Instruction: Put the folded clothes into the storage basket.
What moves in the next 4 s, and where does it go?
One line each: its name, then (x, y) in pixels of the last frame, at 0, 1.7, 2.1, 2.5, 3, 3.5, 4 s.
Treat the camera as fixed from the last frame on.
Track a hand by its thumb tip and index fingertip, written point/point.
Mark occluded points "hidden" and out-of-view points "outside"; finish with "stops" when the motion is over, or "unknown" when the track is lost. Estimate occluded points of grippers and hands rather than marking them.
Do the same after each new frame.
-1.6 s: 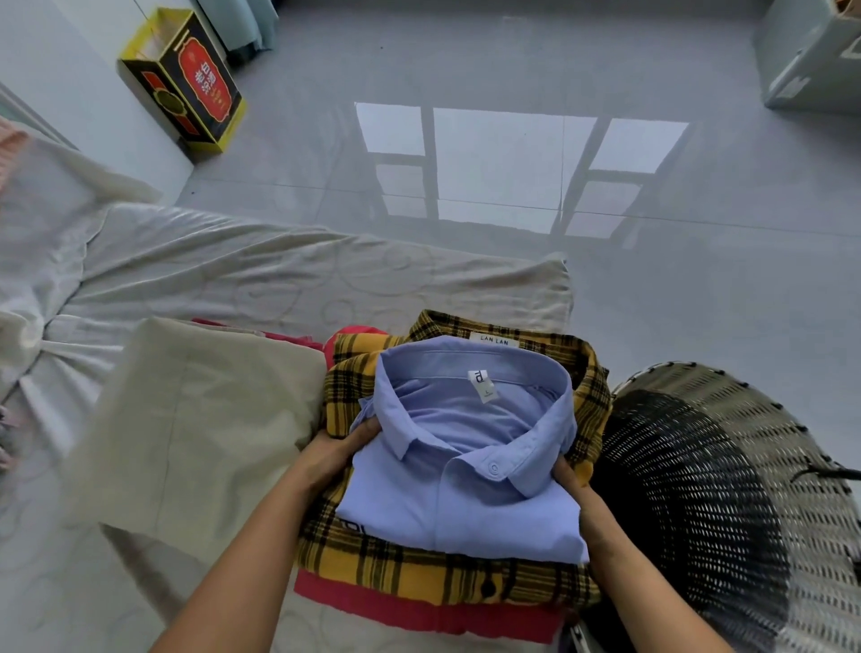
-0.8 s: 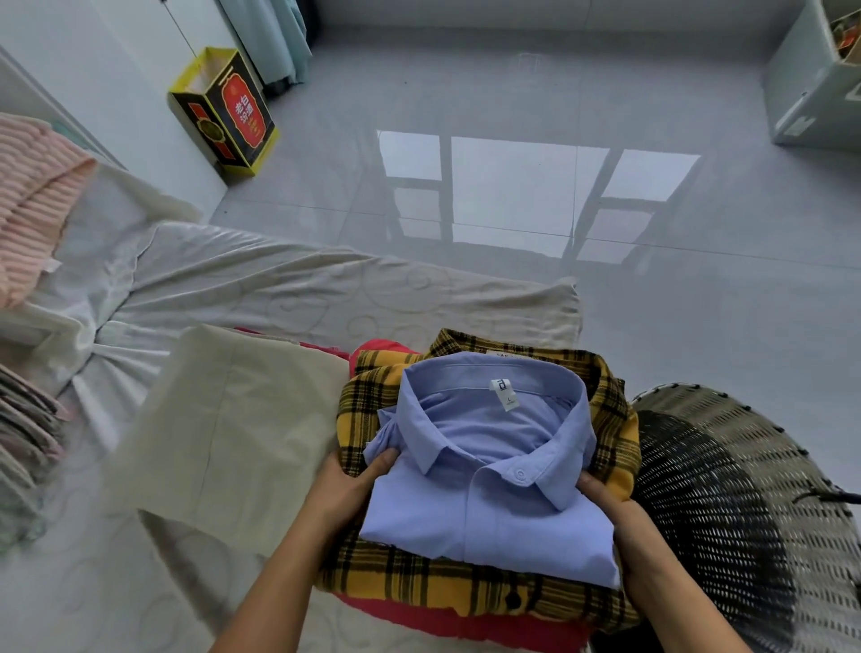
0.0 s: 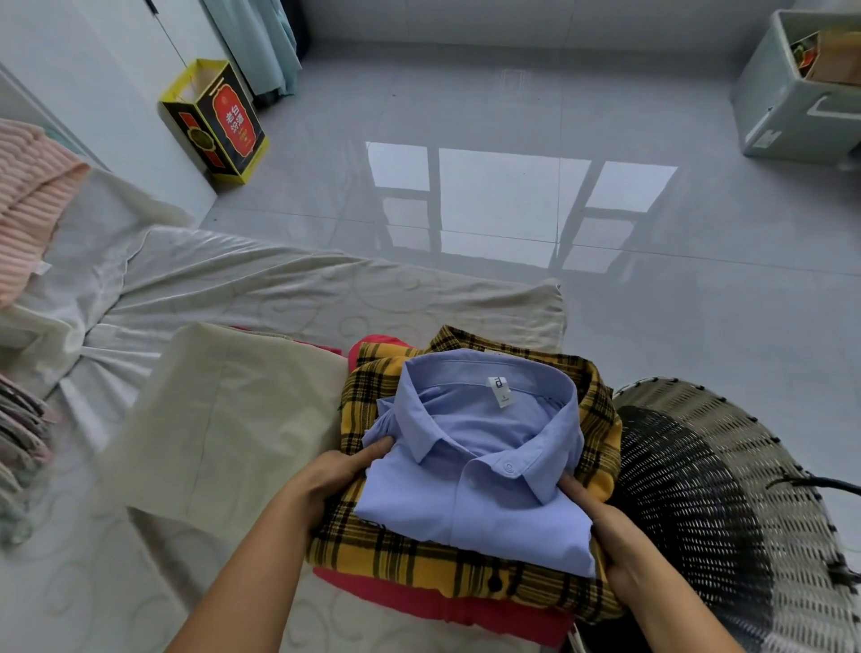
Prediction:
folded clothes stack with blue and yellow plaid shirts: (474, 482) (697, 551) (638, 537) (609, 540) (616, 537) (600, 542) (637, 500)
left hand: (401, 439)/(385, 467) (633, 520)/(618, 522) (591, 515)/(581, 526) (562, 531)/(557, 532) (599, 513)/(558, 489) (619, 554)/(598, 497) (660, 490)/(630, 450)
right hand: (550, 474)/(528, 484) (774, 560)/(763, 573) (687, 551)/(694, 567) unknown

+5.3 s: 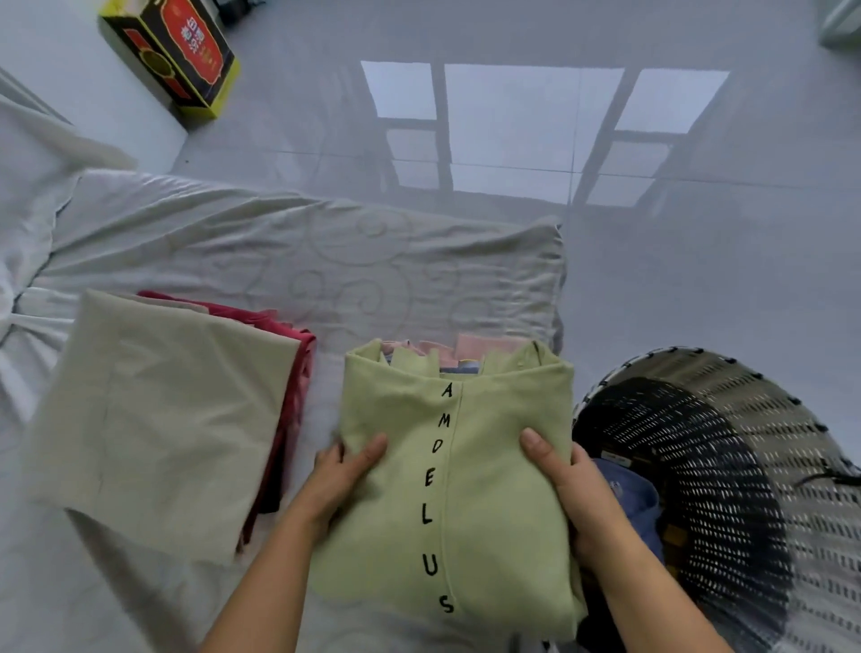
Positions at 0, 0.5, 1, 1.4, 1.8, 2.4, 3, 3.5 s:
folded clothes stack with green lettered sweatshirt: (455, 482) (642, 531) outside (631, 529) (613, 530) (615, 520) (594, 502) (594, 502)
left hand: (392, 432)/(378, 427) (664, 490)/(611, 435) outside/(843, 404) (614, 476)/(576, 471) (555, 481)/(536, 480) (617, 530)/(576, 489) (493, 468)/(458, 409) (77, 379)/(39, 381)
right hand: (517, 442)/(518, 430) (776, 531)/(730, 508) outside/(806, 492) (700, 508)/(701, 504) (673, 511)/(682, 507) (631, 526)/(675, 512) (601, 476)/(613, 458) (249, 410)/(318, 396)

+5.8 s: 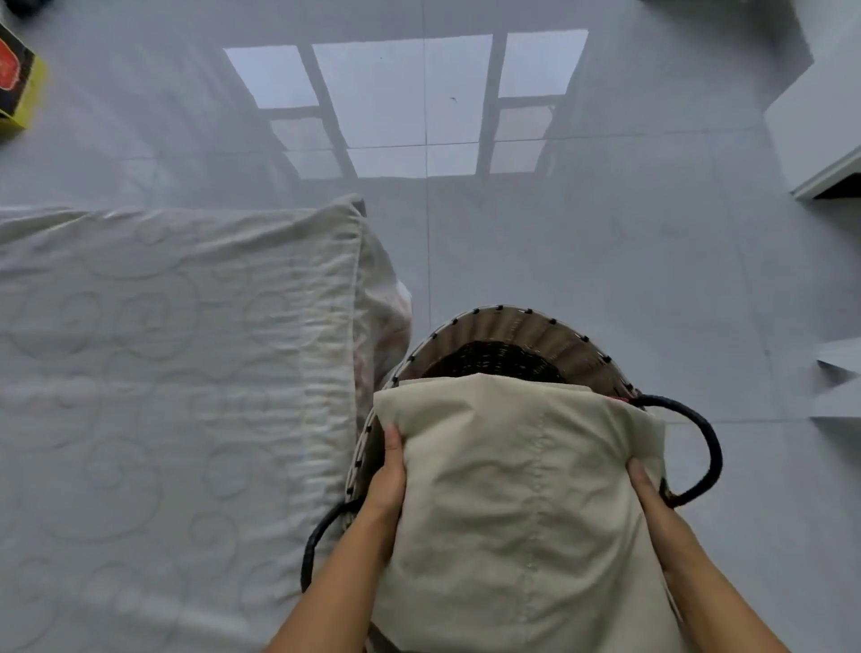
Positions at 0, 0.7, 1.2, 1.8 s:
folded clothes stack with beige and red garments: (522, 525) (500, 491) (498, 480) (501, 478)
left hand: (397, 414)/(432, 448) (405, 425)/(389, 433) (499, 441)/(485, 406) (481, 513)/(449, 468)
right hand: (625, 445)/(616, 464) (572, 443)/(565, 458) (507, 446)/(527, 418) (521, 490)/(548, 454)

